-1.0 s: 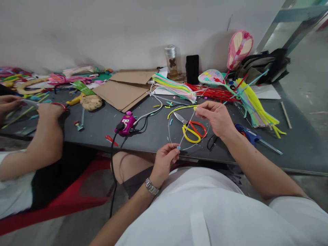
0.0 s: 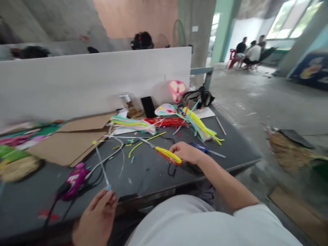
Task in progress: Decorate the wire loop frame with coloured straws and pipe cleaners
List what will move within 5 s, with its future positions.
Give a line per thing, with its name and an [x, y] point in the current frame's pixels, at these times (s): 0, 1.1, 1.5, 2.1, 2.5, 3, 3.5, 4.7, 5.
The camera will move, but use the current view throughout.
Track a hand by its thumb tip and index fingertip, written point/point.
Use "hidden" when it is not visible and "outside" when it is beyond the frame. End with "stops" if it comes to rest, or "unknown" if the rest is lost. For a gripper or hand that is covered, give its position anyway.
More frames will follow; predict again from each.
wire loop frame with central stick: hidden [140, 150] [148, 154] [153, 157] stops
red and yellow scissors: [163, 152] [224, 137] stops
blue hot glue gun: [200, 148] [200, 148] [200, 148] [200, 148] [200, 148] [201, 151] [200, 142] [186, 139] [186, 139]
right hand: [172, 157]/[172, 159] [237, 148]/[237, 146] [235, 148]/[237, 149] [236, 149]/[238, 150] [234, 150]/[237, 147] [202, 158]/[210, 157] [204, 146]/[208, 143] [162, 151]/[163, 153] [162, 154]/[162, 156]

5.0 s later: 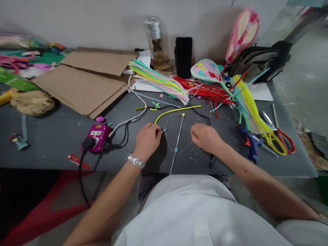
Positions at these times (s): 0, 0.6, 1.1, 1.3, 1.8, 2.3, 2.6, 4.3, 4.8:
long yellow pipe cleaner: [176, 110] [176, 110] [176, 110] [176, 110] [186, 108] [181, 106] stops
short light blue pipe cleaner piece: [164, 130] [139, 115] [146, 116] stops
left hand: [160, 132]/[160, 133] [135, 116]/[137, 115] [139, 114]/[141, 114] [155, 118]/[156, 119] [176, 113]/[176, 114] stops
right hand: [195, 134]/[194, 137] [196, 132]/[195, 134] [240, 149]/[235, 148] unknown

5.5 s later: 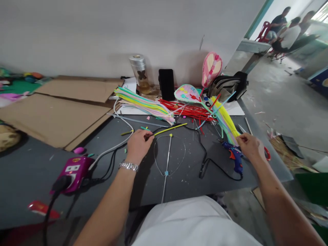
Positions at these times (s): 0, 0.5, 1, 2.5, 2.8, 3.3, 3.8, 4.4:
long yellow pipe cleaner: [167, 130] [155, 110] [144, 114] stops
left hand: [152, 136]/[152, 135] [139, 123]/[138, 124] [155, 136]/[155, 133] [170, 136]/[170, 132] [175, 145]/[176, 135] [175, 145]/[175, 134] [175, 145]/[175, 133] [173, 143]/[173, 132]
right hand: [237, 138]/[238, 139] [239, 139]/[239, 142] [236, 142]/[235, 143] [218, 146]/[215, 147] [237, 137]/[233, 137] [240, 141]/[236, 139] [234, 139]/[234, 141] [236, 140]/[234, 139]

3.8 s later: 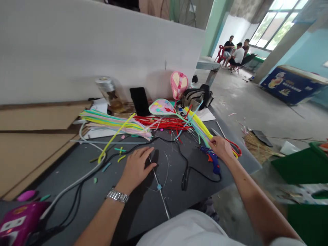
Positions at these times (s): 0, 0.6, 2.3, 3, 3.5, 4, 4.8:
left hand: [154, 161]/[153, 148] [151, 159]/[150, 147] [143, 155]/[147, 148] [144, 154]/[145, 148] stops

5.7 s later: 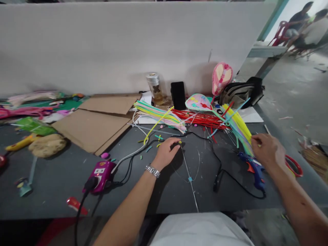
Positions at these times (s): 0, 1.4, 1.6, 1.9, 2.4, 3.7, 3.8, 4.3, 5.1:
long yellow pipe cleaner: [157, 123] [144, 120] [140, 125] [132, 144] stops
bundle of pastel pipe cleaners: [160, 115] [159, 113] [155, 118] [141, 126] [140, 125] [139, 123] [138, 122] [140, 126] [142, 126]
left hand: [178, 146]/[181, 141] [159, 130]/[157, 125] [158, 127]/[158, 126] [149, 124]/[150, 127] [150, 124]/[148, 129] [151, 127]/[149, 126] [153, 126]/[150, 126] [156, 129]/[151, 126] [156, 128]/[150, 125]
right hand: [249, 139]/[247, 140] [183, 108]/[186, 110] [179, 112]/[181, 114] [172, 120]/[173, 118] [166, 133]/[167, 126] [170, 127]/[170, 127] [169, 128]/[168, 128] [166, 130]/[166, 130] [165, 128]/[167, 129]

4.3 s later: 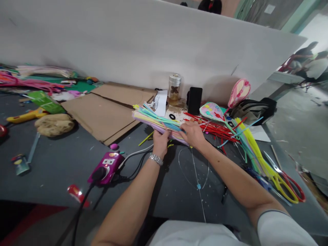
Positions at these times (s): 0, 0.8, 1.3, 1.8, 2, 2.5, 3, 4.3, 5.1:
bundle of pastel pipe cleaners: [162, 124] [164, 124] [159, 121] [154, 122] [154, 122] [157, 130] [165, 125] [165, 128] [163, 127]
bunch of light blue pipe cleaners: hidden hidden hidden hidden [162, 124] [155, 122] [174, 94] [169, 111] [179, 108]
left hand: [173, 130]/[167, 125] [172, 129]/[166, 125] [174, 128]/[166, 124] [169, 128]/[163, 125] [165, 126]/[159, 126] [163, 124]/[158, 124] [167, 125]/[163, 122] [164, 126]/[161, 122] [164, 125]/[171, 125]
right hand: [180, 132]/[180, 132] [180, 130]/[182, 131] [178, 132]/[178, 132] [175, 131]/[175, 131] [176, 136]/[176, 138] [187, 139]/[188, 146] [171, 117]/[176, 119] [183, 123]/[189, 121] [175, 118]/[175, 123]

